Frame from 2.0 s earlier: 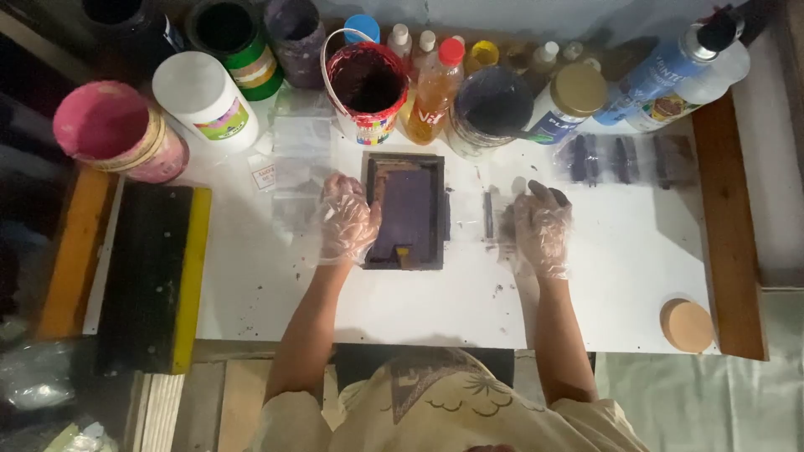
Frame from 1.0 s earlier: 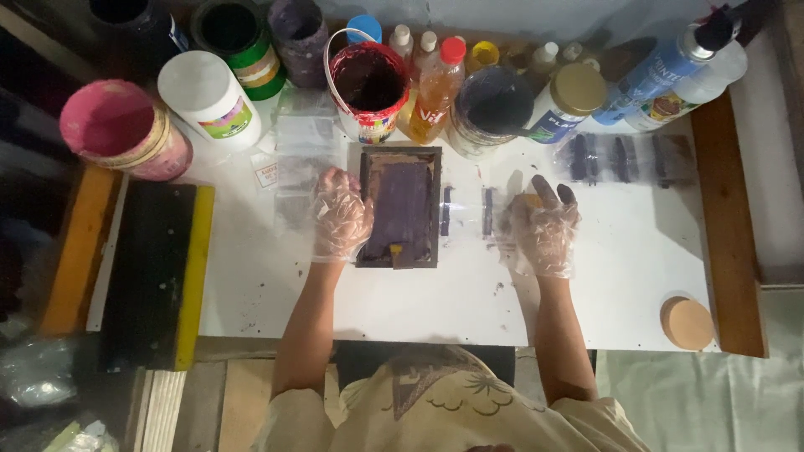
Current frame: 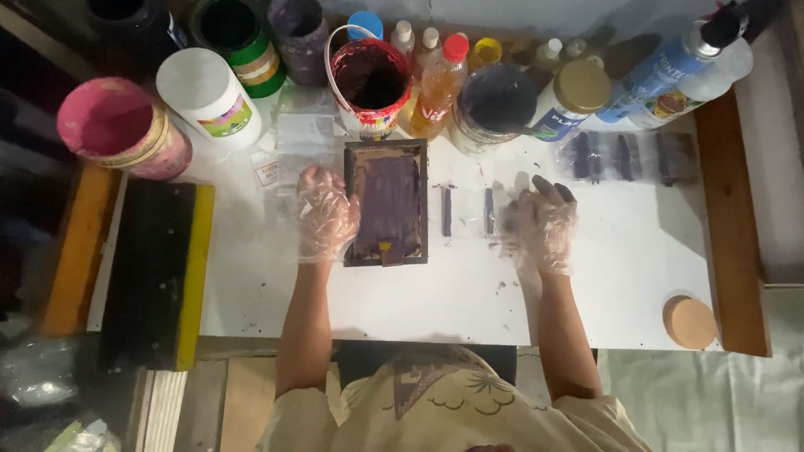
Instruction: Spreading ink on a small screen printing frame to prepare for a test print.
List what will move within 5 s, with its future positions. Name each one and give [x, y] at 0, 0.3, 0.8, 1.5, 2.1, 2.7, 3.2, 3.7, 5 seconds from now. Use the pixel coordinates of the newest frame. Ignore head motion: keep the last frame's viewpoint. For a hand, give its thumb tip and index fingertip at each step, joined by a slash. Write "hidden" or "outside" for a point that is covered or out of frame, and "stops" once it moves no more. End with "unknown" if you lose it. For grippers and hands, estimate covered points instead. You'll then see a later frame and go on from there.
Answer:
small ink-stained screen printing frame: [386, 203] [385, 202] [378, 204] [309, 251] [223, 279] [201, 287] [194, 290] [190, 285] [190, 285]
left hand: [352, 200]/[341, 198] [350, 197]/[336, 191] [346, 197]/[326, 191] [265, 248]/[244, 240] [164, 273]/[108, 265] [148, 294]/[114, 296] [137, 283]/[110, 292] [326, 188]/[339, 179] [394, 201]/[395, 181]
right hand: [520, 199]/[532, 184] [532, 188]/[536, 185] [513, 197]/[514, 199] [350, 283]/[354, 273] [249, 337]/[265, 323] [217, 348]/[235, 336] [256, 311]/[258, 302] [492, 204]/[493, 205] [544, 175]/[541, 198]

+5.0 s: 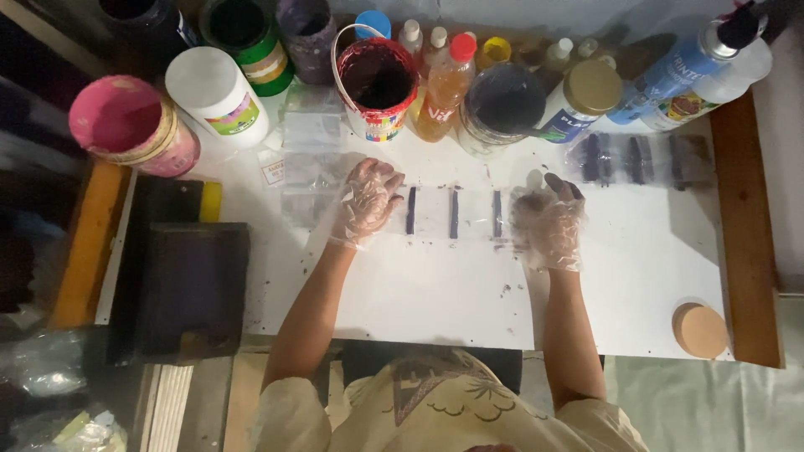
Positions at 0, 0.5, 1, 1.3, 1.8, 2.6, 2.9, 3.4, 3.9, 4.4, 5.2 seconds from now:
clear plastic strip with dark printed stripes: [454, 213] [453, 214] [454, 212] [455, 211] [457, 209] [511, 224] [579, 216] [641, 166] [629, 156] [639, 150] [643, 150]
left hand: [399, 202]/[401, 182] [385, 184]/[383, 165] [401, 195]/[400, 190] [402, 194]/[399, 192] [398, 192]/[398, 188] [461, 210]/[463, 203] [527, 199]/[525, 192] [589, 150]/[593, 136] [608, 129]/[613, 134] [627, 119]/[615, 130] [602, 127]/[626, 117]
right hand: [550, 178]/[547, 202] [555, 174]/[547, 200] [537, 185]/[539, 202] [526, 197]/[542, 179] [532, 194]/[542, 184] [602, 212]/[605, 199] [680, 206]/[682, 202] [755, 150]/[748, 166] [712, 161]/[714, 172] [719, 121]/[718, 134] [726, 143]/[726, 141]

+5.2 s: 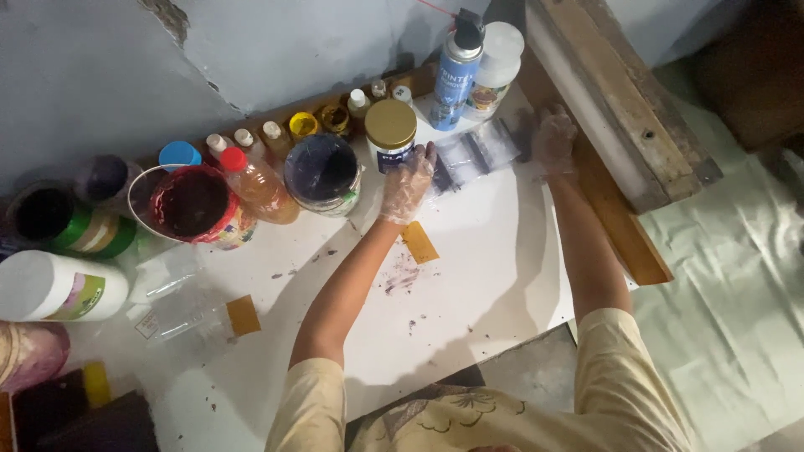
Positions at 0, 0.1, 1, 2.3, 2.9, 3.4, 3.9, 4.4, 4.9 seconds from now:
blank clear plastic strip: hidden hidden hidden hidden hidden hidden [93, 384] [150, 359] [141, 361]
left hand: [419, 161]/[432, 145] [419, 160]/[433, 144] [459, 197]/[449, 192] [296, 316]/[290, 315] [261, 324]/[260, 329] [170, 356]/[173, 342] [95, 394]/[136, 378] [19, 441]/[89, 411] [5, 447]/[78, 412]
right hand: [543, 115]/[544, 112] [553, 125]/[553, 117] [542, 137]/[551, 137] [327, 315]/[330, 317] [299, 355]/[302, 352] [271, 383]/[275, 373] [250, 348]/[255, 339] [209, 322]/[225, 313] [200, 326]/[208, 309]

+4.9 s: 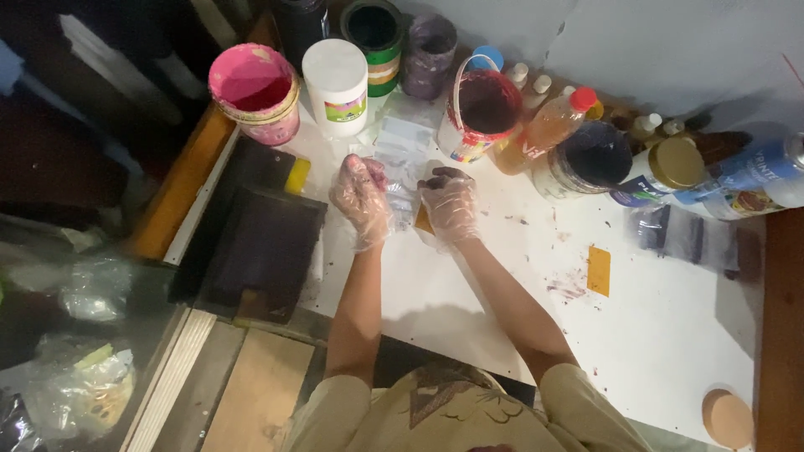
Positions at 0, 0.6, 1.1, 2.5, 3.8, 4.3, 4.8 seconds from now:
blank clear plastic strip: [400, 176] [402, 176] [403, 176] [526, 255] [523, 255] [518, 246] [512, 242]
left hand: [346, 159]/[380, 175] [351, 156]/[383, 174] [353, 154]/[384, 171] [486, 223]/[496, 211] [486, 235]/[474, 218] [462, 221]/[453, 217] [457, 219]/[437, 203]
right hand: [420, 185]/[430, 178] [424, 180]/[436, 178] [430, 172]/[437, 170] [566, 260]/[570, 249] [556, 249]/[550, 237] [551, 229]/[553, 225] [589, 258]/[592, 257]

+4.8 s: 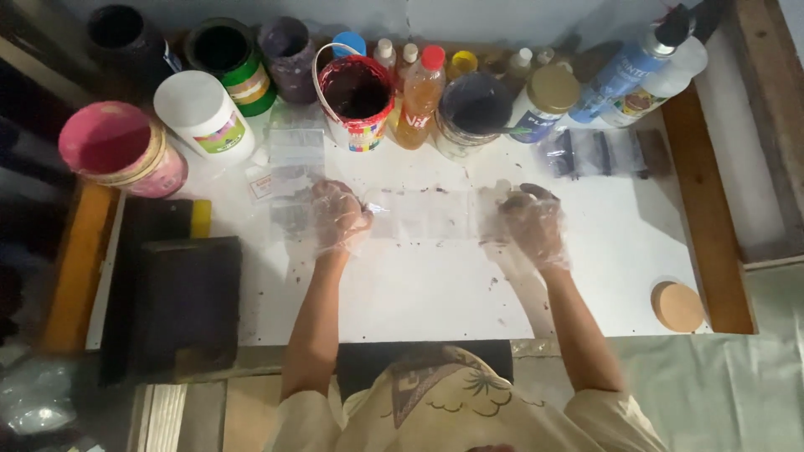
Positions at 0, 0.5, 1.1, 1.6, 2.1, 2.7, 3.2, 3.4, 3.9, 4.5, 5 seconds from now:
left hand: [368, 210]/[345, 201] [367, 213]/[356, 214] [366, 210]/[346, 205] [370, 200]/[342, 182] [370, 211]/[352, 197] [363, 211]/[350, 208] [361, 211]/[350, 208] [361, 211]/[353, 208] [359, 209]/[352, 205] [361, 210]/[351, 208] [343, 203]/[341, 203]
right hand: [501, 206]/[504, 204] [496, 209]/[508, 199] [505, 204]/[513, 200] [503, 208]/[515, 200] [506, 206]/[520, 193] [514, 207]/[525, 200] [517, 207]/[525, 199] [519, 206]/[525, 197] [507, 210]/[522, 195] [513, 210]/[528, 196] [520, 212]/[527, 200]

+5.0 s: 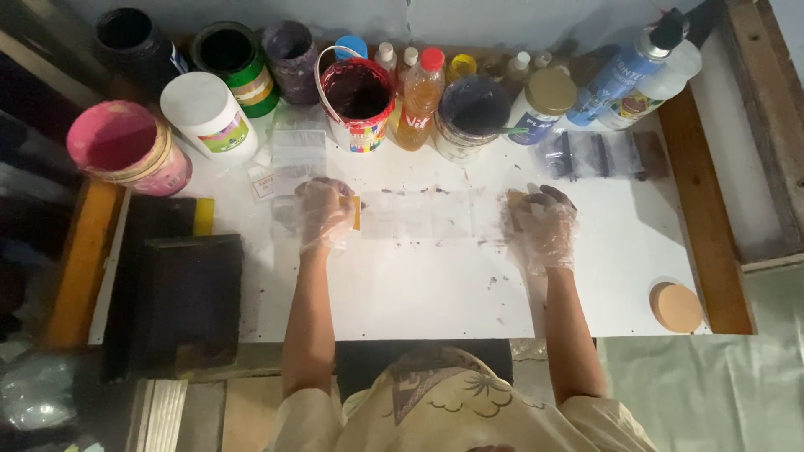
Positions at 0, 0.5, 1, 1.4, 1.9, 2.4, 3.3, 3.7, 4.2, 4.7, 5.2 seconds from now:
small ink-stained screen printing frame: [188, 301] [188, 301] [188, 301] [188, 301] [188, 301] [179, 300] [202, 273] [353, 228] [470, 222] [477, 218] [460, 222]
left hand: [346, 200]/[344, 200] [382, 182]/[385, 176] [415, 209]/[416, 202] [345, 188]/[336, 202] [110, 352]/[82, 356] [112, 339]/[95, 344] [141, 323]/[132, 327] [312, 251]/[306, 256] [436, 240]/[423, 226] [453, 229]/[437, 229] [438, 227]/[422, 210]
right hand: [521, 210]/[528, 198] [524, 189]/[523, 180] [424, 216]/[418, 206] [380, 245]/[374, 236] [237, 267]/[242, 259] [212, 305]/[237, 295] [229, 284]/[251, 266] [366, 247]/[385, 237] [497, 228]/[503, 219] [508, 222]/[517, 215] [487, 229]/[495, 222]

